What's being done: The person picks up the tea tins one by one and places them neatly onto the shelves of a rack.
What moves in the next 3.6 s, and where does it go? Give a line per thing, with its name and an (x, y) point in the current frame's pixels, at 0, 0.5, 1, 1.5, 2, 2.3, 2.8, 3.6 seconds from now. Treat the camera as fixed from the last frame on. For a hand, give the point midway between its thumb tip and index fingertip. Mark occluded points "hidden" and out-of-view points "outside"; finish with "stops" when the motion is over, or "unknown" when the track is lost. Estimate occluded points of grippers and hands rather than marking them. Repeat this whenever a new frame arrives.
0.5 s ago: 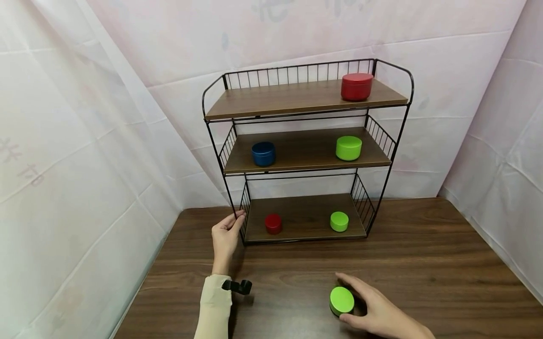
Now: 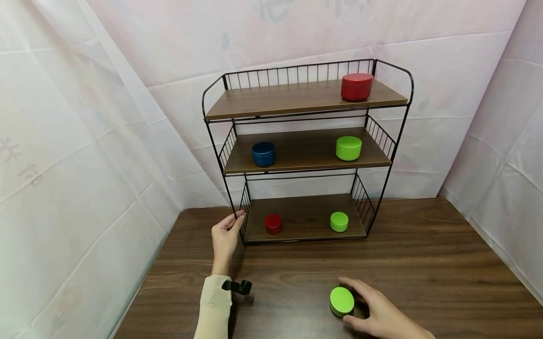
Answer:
round lime-green tea tin: (341, 301) (341, 302) (340, 301) (333, 287) (326, 266) (325, 252) (316, 220) (292, 167)
right hand: (333, 300) (334, 301) (332, 301) (325, 287) (320, 267) (320, 252) (311, 221) (288, 163)

